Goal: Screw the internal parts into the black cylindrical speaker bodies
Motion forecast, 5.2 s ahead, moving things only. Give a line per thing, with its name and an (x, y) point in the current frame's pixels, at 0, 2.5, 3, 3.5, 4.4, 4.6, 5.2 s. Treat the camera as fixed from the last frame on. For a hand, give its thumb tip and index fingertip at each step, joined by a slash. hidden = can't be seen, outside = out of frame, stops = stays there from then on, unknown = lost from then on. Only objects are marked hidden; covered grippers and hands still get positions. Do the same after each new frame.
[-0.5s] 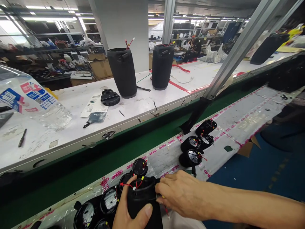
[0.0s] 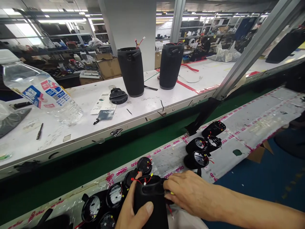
black cylindrical speaker body with loose wires: (150, 204) hidden (142, 188) (150, 200) (153, 206) (154, 205) (154, 201)
yellow and black hand tool: (171, 193) (163, 186) (164, 192) (166, 195) (200, 185) (209, 182) (208, 175)
right hand: (166, 197)/(170, 195) (159, 198)/(158, 192) (155, 220)/(154, 182) (172, 199)/(166, 197) (176, 195)/(172, 197) (180, 198)/(174, 199) (173, 197)/(174, 196)

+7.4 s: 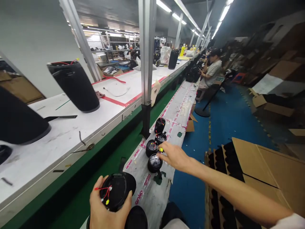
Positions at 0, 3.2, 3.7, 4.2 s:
black cylindrical speaker body with loose wires: (116, 197) outside outside outside
yellow and black hand tool: (162, 150) (138, 223) (133, 225) outside
right hand: (157, 154)/(158, 151) outside/(125, 224) outside outside

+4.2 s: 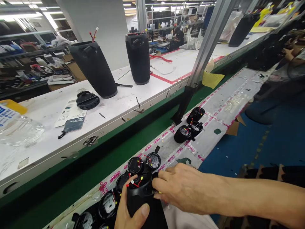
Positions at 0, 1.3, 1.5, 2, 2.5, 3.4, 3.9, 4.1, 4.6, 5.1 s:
black cylindrical speaker body with loose wires: (145, 204) (144, 209) (142, 211) (139, 212) (135, 214) (138, 222) (131, 224) (130, 224) (132, 224) (133, 227)
yellow and black hand tool: (159, 192) (194, 171) (158, 197) hidden hidden hidden hidden hidden hidden (146, 198)
left hand: (146, 198)/(136, 179) (147, 203)/(132, 184) (145, 206)/(132, 184) (136, 203)/(126, 185) (131, 202)/(117, 193) (127, 205)/(118, 200) (122, 210)/(112, 201) (123, 210)/(110, 202) (126, 210)/(113, 205) (112, 213)/(117, 194)
right hand: (156, 197)/(161, 192) (168, 195)/(165, 200) (154, 202)/(158, 195) (150, 203)/(156, 200) (153, 202)/(154, 208) (151, 206)/(150, 210) (140, 211)/(142, 216) (141, 210)/(141, 216) (153, 212)/(145, 217) (141, 203)/(144, 202)

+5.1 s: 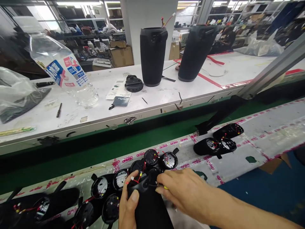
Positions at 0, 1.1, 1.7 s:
left hand: (137, 185)/(136, 171) (138, 180)/(143, 172) (140, 183)/(142, 173)

